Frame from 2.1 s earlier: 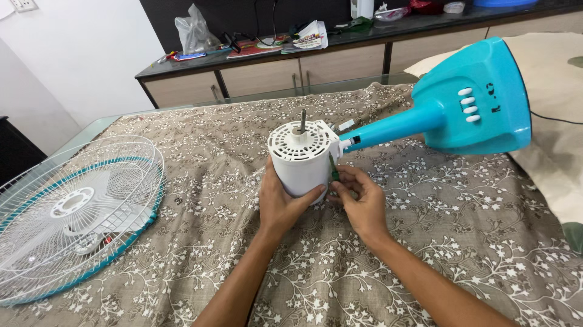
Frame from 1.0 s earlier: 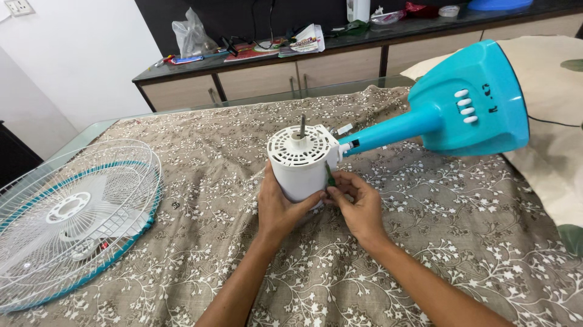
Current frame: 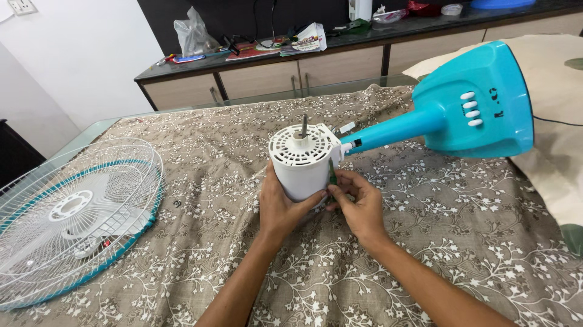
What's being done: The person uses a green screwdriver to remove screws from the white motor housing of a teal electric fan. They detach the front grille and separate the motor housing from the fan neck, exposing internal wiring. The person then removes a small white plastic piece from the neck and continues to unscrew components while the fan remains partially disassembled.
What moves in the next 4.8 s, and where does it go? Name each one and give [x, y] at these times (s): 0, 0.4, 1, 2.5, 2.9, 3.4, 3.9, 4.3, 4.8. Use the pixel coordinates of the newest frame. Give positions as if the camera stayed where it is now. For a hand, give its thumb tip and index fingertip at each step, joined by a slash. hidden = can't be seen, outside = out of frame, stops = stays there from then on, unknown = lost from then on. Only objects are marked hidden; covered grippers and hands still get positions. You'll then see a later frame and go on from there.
green screwdriver: [332, 178] [335, 176] [339, 172] [346, 159] [346, 159] [314, 193] [311, 194] [314, 188] [320, 194]
right hand: [332, 188]/[332, 173] [334, 185]/[335, 170] [336, 183]/[337, 166] [352, 169]/[347, 154] [352, 171]/[348, 155] [315, 205]/[318, 194] [307, 205]/[309, 198] [308, 197]/[313, 187] [317, 194]/[319, 192]

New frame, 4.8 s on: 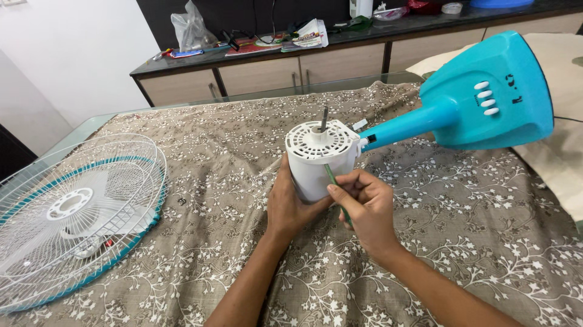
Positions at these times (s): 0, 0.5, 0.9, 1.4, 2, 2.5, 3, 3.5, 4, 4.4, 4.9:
green screwdriver: [336, 190] [351, 187] [337, 186] [335, 190] [321, 186] [317, 193] [271, 177] [279, 164] [280, 162] [284, 156] [278, 147]
left hand: [335, 195]/[291, 148] [333, 200]/[286, 148] [334, 200]/[286, 148] [330, 197]/[285, 148] [324, 190]/[320, 187] [320, 197]/[312, 197] [275, 174]/[277, 169] [278, 168]/[279, 159] [281, 169]/[281, 157] [283, 160]/[286, 152] [273, 153]/[272, 145]
right hand: [333, 189]/[335, 188] [341, 177]/[344, 175] [334, 191]/[340, 191] [330, 197]/[336, 188] [324, 210]/[327, 191] [324, 216]/[323, 184] [308, 174]/[338, 132] [309, 175]/[337, 144] stops

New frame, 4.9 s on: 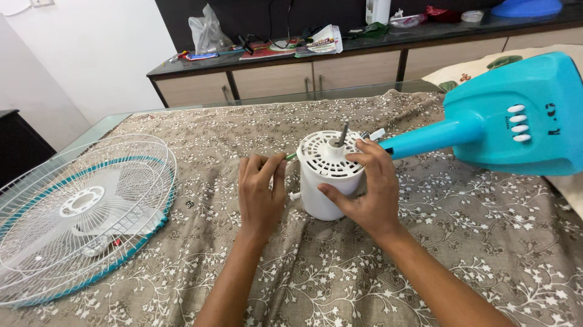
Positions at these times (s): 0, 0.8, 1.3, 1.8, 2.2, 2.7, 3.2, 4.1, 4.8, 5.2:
green screwdriver: [288, 158] [273, 167] [343, 185] [378, 180] [382, 175] [377, 177] [376, 170] [354, 164] [354, 161] [358, 166]
teal fan body with white motor housing: [434, 136] [438, 135] [446, 136] [434, 135] [442, 140] [448, 146] [449, 149] [437, 152] [442, 150] [437, 153]
round white slotted motor cover: [333, 153] [334, 153] [339, 156] [330, 149] [344, 162] [331, 183] [331, 207] [333, 205] [343, 207] [339, 206]
left hand: [283, 163]/[282, 156] [273, 165]/[281, 172] [332, 198]/[334, 179] [345, 205]/[291, 161] [343, 212]/[300, 162] [307, 196]/[297, 158] [288, 197]/[294, 163] [323, 191]/[320, 180] [323, 195]/[320, 187] [329, 201]/[324, 197]
right hand: [320, 188]/[350, 159] [328, 188]/[364, 146] [335, 194]/[352, 182] [396, 161]/[389, 165] [392, 151]/[377, 154] [363, 171]/[367, 168] [376, 175]/[378, 167] [360, 161]/[350, 164] [355, 170]/[342, 166] [369, 175]/[349, 169]

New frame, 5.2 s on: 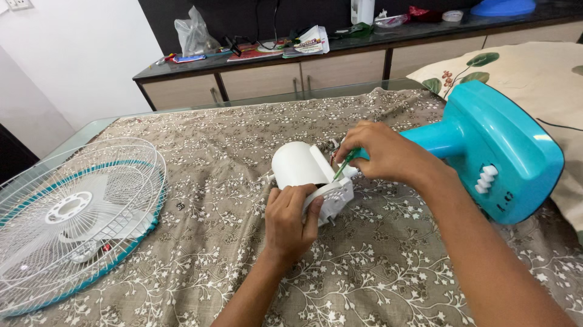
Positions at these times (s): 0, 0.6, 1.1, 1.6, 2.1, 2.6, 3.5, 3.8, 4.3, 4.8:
green screwdriver: [347, 161] hidden hidden [374, 216] [373, 233] [362, 247] [365, 237] [382, 214] [382, 198] [385, 197]
round white slotted motor cover: [329, 200] [339, 217] [334, 217] [315, 206] [310, 209] [288, 198] [196, 189] stops
left hand: [320, 195]/[314, 192] [323, 197]/[319, 198] [303, 191]/[307, 194] [289, 179]/[297, 182] [273, 186]/[277, 189] [269, 185]/[270, 174] [186, 206]/[171, 205] [252, 175]/[247, 172] [302, 200]/[291, 164] [280, 189]/[287, 164]
right hand: [358, 169]/[338, 165] [367, 188]/[370, 194] [376, 205]/[361, 216] [347, 207]/[346, 213] [347, 218]/[343, 201] [333, 229]/[332, 203] [343, 219]/[344, 193] [365, 196]/[359, 204] [368, 196]/[374, 188] [370, 196]/[372, 190]

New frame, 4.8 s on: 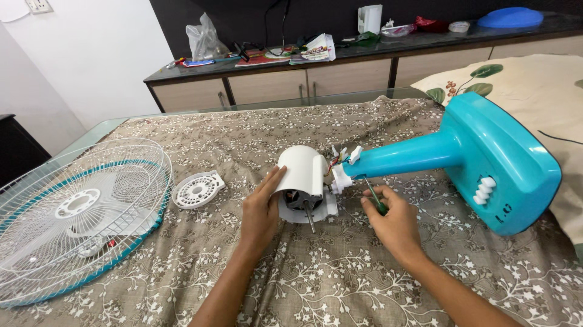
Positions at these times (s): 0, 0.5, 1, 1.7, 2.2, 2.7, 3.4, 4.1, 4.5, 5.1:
green screwdriver: [378, 203] [372, 203] [367, 201] [365, 202] [365, 203] [365, 206] [375, 201] [375, 205] [377, 205] [382, 203]
left hand: [277, 192]/[284, 168] [267, 189]/[277, 168] [271, 190]/[277, 168] [272, 190]/[280, 170] [274, 193]/[279, 171] [285, 192]/[280, 165] [347, 215]/[345, 203] [347, 203]/[341, 202] stops
right hand: [364, 201]/[367, 195] [357, 203]/[361, 204] [349, 200]/[348, 193] [346, 203]/[347, 194] [345, 207]/[347, 195] [353, 203]/[361, 198] [366, 201]/[370, 196] [363, 204]/[368, 198] [366, 204]/[370, 198] [371, 202]/[375, 199]

